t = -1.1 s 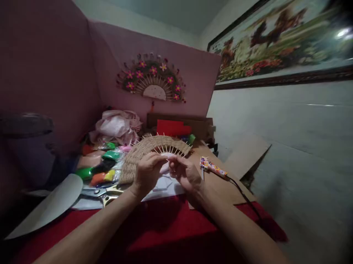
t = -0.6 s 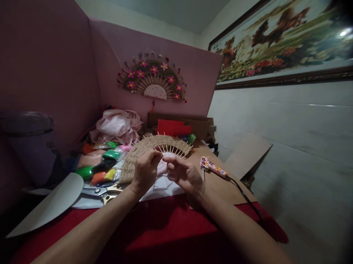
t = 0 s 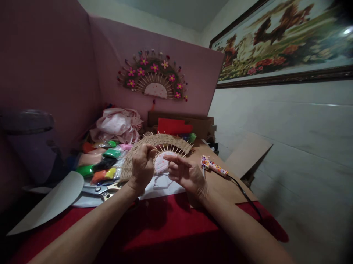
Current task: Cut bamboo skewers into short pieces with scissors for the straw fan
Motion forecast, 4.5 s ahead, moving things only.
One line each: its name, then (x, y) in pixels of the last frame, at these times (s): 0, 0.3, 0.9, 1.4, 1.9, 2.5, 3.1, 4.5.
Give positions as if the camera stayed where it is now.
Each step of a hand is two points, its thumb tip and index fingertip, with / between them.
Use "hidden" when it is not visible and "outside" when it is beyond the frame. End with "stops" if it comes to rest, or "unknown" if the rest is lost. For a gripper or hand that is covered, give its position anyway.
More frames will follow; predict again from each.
left hand: (155, 151)/(155, 154) (164, 157)/(161, 167) (185, 246)/(189, 261) (175, 194)/(176, 199) (184, 253)/outside (166, 152)/(163, 159) (153, 151)/(151, 147) (158, 167)/(161, 158)
right hand: (177, 155)/(166, 157) (174, 160)/(170, 158) (172, 161)/(176, 164) (176, 160)/(178, 163) (170, 162)/(170, 162) (174, 157)/(176, 160) (188, 148)/(190, 152) (147, 194)/(154, 197)

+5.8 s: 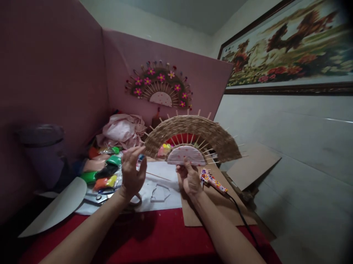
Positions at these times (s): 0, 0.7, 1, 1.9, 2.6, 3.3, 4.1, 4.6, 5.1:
plain woven straw fan: (188, 139) (199, 140) (206, 139) (241, 140) (233, 139) (212, 138) (190, 136) (179, 138) (180, 142)
gold-handled scissors: (108, 198) (108, 198) (117, 198) (183, 176) (160, 170) (157, 168) (162, 169) stops
left hand: (144, 159)/(145, 148) (131, 210)/(144, 206) (123, 206)/(136, 210) (196, 196)/(198, 196) (169, 168)/(175, 175) (162, 185)/(164, 188) (176, 148)/(176, 146) (169, 150)/(170, 147) (170, 153)/(171, 150)
right hand: (183, 160)/(184, 161) (196, 156)/(195, 157) (204, 154)/(203, 154) (225, 150)/(220, 153) (221, 152)/(217, 155) (213, 151)/(208, 152) (184, 159)/(182, 163) (171, 170)/(171, 177) (171, 170)/(171, 177)

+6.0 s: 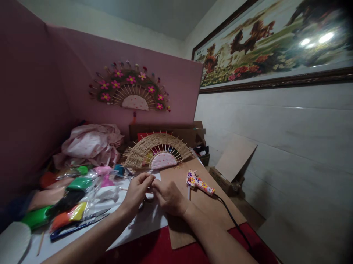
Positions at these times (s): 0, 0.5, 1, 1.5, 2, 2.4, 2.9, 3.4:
left hand: (156, 177)/(154, 181) (144, 161)/(145, 160) (145, 149)/(144, 142) (148, 154)/(147, 145) (157, 182)/(164, 176) (150, 191)/(157, 180) (143, 200)/(150, 189) (144, 197)/(149, 188)
right hand: (152, 191)/(152, 191) (151, 191)/(153, 193) (149, 195)/(153, 196) (151, 191)/(153, 190) (161, 177)/(160, 181) (158, 184)/(154, 185) (157, 185)/(154, 189) (154, 193)/(150, 196)

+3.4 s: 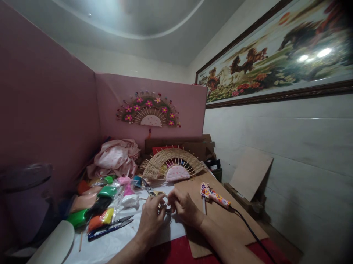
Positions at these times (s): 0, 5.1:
straw fan with pink flowers: (150, 111) (192, 100)
left hand: (163, 205)/(167, 196) (172, 215)/(173, 216)
right hand: (173, 200)/(169, 202) (192, 113)/(195, 108)

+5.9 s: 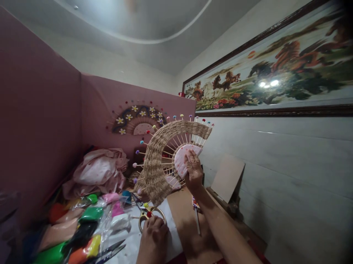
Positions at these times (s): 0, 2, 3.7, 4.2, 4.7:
straw fan with pink flowers: (174, 152) (204, 134) (151, 120) (149, 118) (156, 122)
right hand: (187, 167)/(184, 155) (197, 149)/(199, 145) (153, 128)/(152, 129) (151, 125)/(151, 125) unknown

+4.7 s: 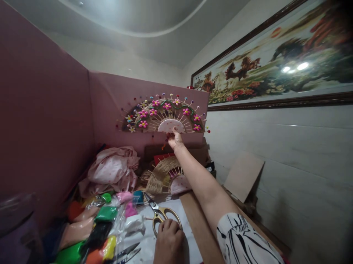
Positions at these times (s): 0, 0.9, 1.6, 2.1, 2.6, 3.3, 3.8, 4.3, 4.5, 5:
plain woven straw fan: (173, 175) (173, 175) (173, 175) (173, 175) (173, 175) (173, 175) (173, 175) (170, 176) (173, 175) (182, 172)
straw fan with pink flowers: (166, 117) (186, 128) (175, 140) (163, 135) (153, 116) (153, 115) (153, 116) stops
left hand: (183, 236)/(183, 239) (183, 194)/(181, 187) (163, 161)/(161, 159) (155, 151)/(153, 151) (160, 167)/(155, 162) (158, 171)/(157, 165) (158, 172)/(158, 166) (159, 172)/(159, 166) (159, 172)/(159, 166) (161, 166)/(161, 165)

